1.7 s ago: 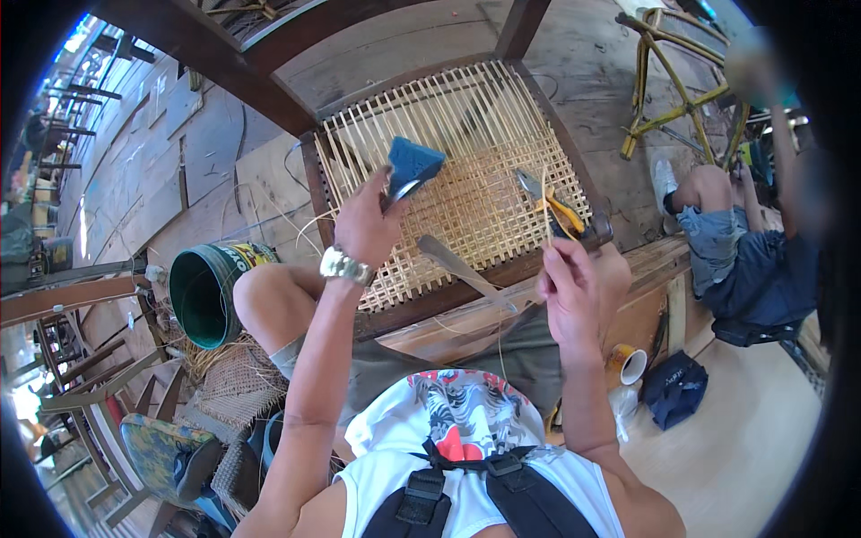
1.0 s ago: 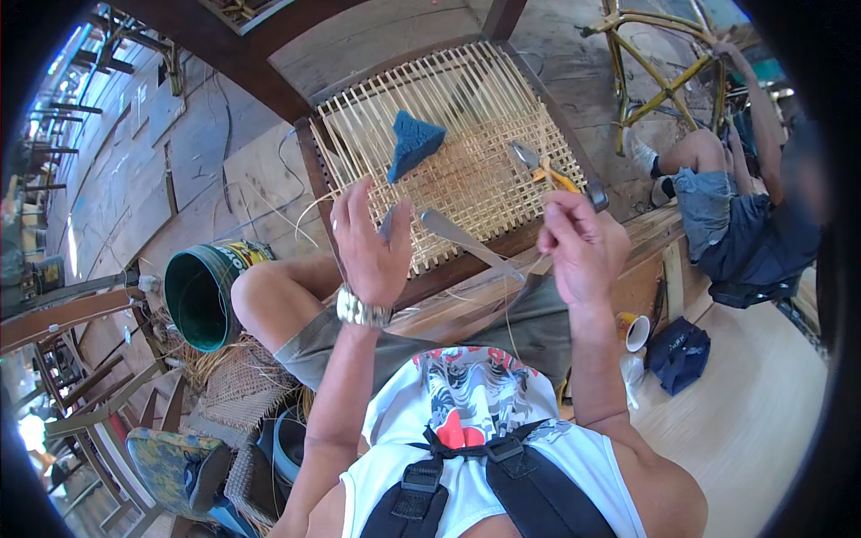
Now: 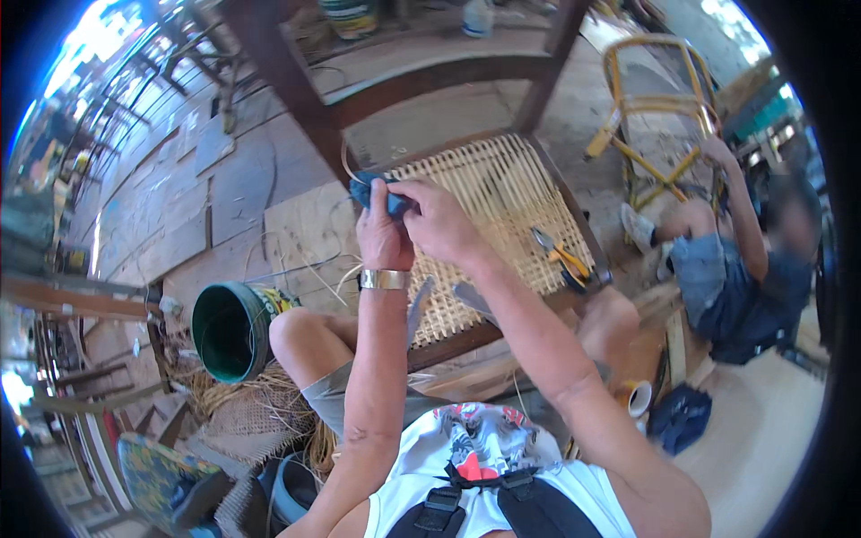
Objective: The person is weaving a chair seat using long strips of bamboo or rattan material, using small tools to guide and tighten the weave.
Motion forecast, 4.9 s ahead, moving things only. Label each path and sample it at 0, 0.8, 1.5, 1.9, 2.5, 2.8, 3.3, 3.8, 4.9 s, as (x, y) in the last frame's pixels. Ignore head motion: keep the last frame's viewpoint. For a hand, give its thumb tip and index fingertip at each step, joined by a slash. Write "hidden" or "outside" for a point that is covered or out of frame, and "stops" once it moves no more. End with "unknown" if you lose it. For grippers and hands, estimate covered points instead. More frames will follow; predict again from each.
blue sponge: (377, 192) (381, 216) (531, 247) stops
long rattan strip: (390, 191) (544, 245) (458, 251) (368, 354) (311, 307) (323, 377) (434, 411) (453, 384) (338, 285)
left hand: (368, 186)/(388, 185) (397, 229)/(370, 200) (432, 217)/(446, 209) (111, 215)/(110, 210) (138, 296)/(153, 292) (300, 368)/(301, 367) (237, 291)/(234, 292) (110, 257)/(101, 243) (91, 220)/(91, 207)
right hand: (401, 205)/(394, 192) (580, 258)/(574, 256) (463, 263)/(462, 268) (431, 372)/(429, 374) (288, 345)/(294, 343) (352, 397)/(352, 393) (554, 468)/(551, 471) (498, 408)/(505, 409) (560, 253)/(556, 254)

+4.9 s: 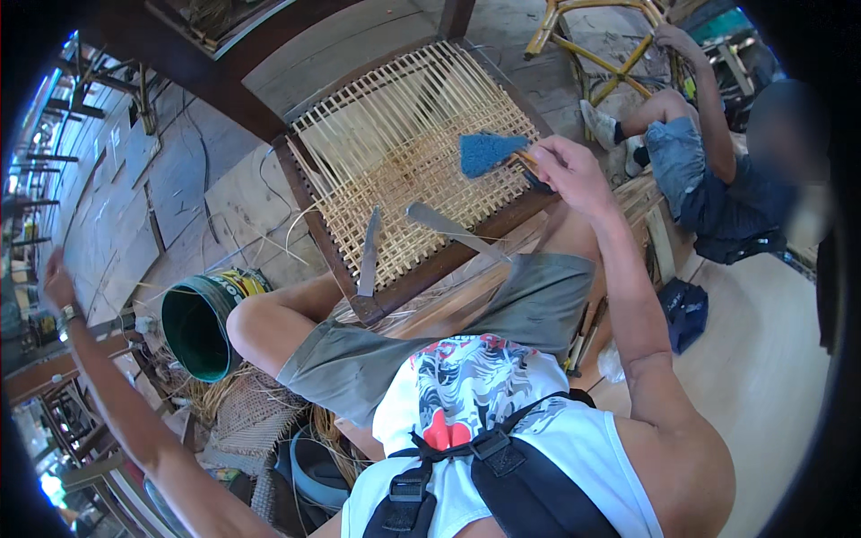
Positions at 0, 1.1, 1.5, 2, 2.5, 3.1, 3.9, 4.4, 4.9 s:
long rattan strip: (296, 235) (321, 187) (312, 272) (340, 270) (347, 273) (287, 253) (330, 212) (328, 252) (308, 262)
snips with yellow and green handles: hidden hidden hidden hidden hidden (596, 359) (569, 360) (563, 349) (543, 320)
left hand: (61, 260)/(58, 247) (324, 245)/(336, 243) (248, 254)/(247, 249) (241, 243)/(237, 241) (264, 246)/(272, 233) (192, 234)/(195, 213) (316, 232)/(331, 226) (346, 261)/(354, 257) (335, 270)/(343, 267)
right hand: (531, 153)/(527, 156) (349, 168)/(348, 177) (380, 287)/(385, 294) (446, 291)/(443, 295) (413, 297)/(412, 298) (624, 259)/(630, 252) (552, 378)/(575, 363) (589, 357)/(597, 331) (620, 290)/(541, 291)

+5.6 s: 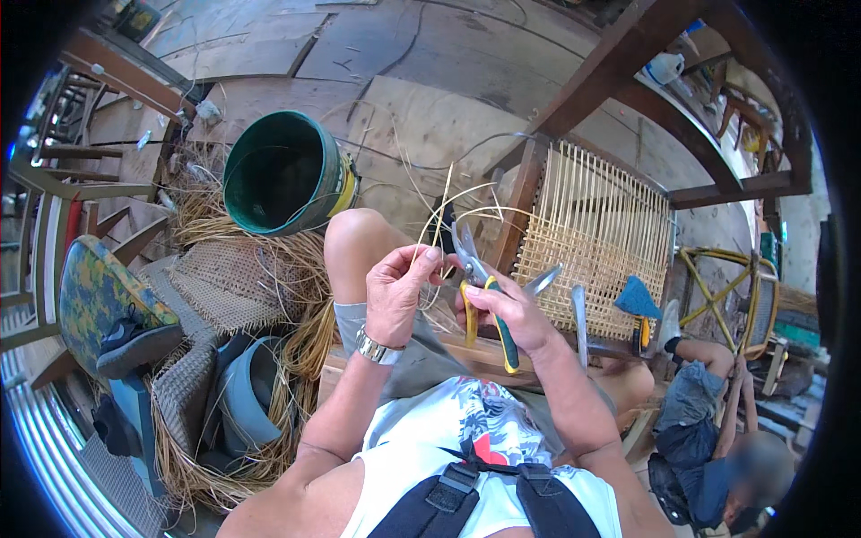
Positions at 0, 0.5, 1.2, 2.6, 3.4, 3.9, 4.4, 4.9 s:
long rattan strip: (433, 229) (445, 239) (451, 246) (553, 311) (545, 303) (519, 323) (531, 368) (552, 385)
left hand: (432, 253)/(437, 253) (444, 263)/(447, 260) (451, 269)/(455, 268) (544, 322)/(542, 322) (519, 265)/(523, 257) (511, 326)/(516, 318) (483, 197)/(474, 193) (228, 61)/(218, 65)
right hand: (471, 290)/(455, 268) (470, 286)/(453, 269) (486, 295)/(469, 285) (574, 307)/(565, 291) (561, 334)/(551, 330) (524, 335)/(519, 329) (584, 352)/(577, 349) (603, 355)/(599, 351)

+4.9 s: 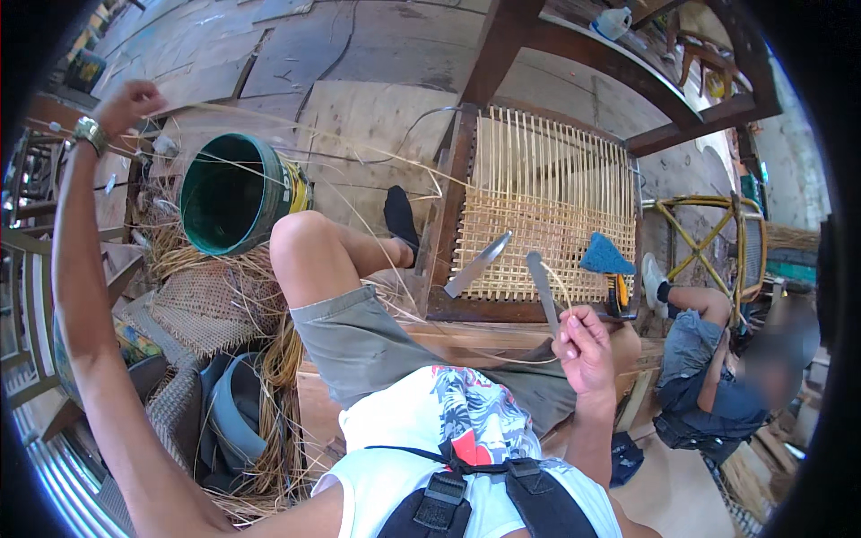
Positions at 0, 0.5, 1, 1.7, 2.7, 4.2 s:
long rattan strip: (511, 359) (518, 362) (481, 355) (458, 365) (481, 353) (483, 342)
left hand: (160, 103)/(153, 107) (378, 223)/(374, 218) (467, 356)/(456, 334) (139, 318)/(124, 308) (435, 192)/(441, 193) (441, 201)/(450, 198)
right hand: (574, 320)/(569, 316) (571, 318)/(563, 311) (560, 307)/(553, 303) (715, 306)/(710, 310) (658, 307)/(652, 302) (577, 244)/(573, 236)

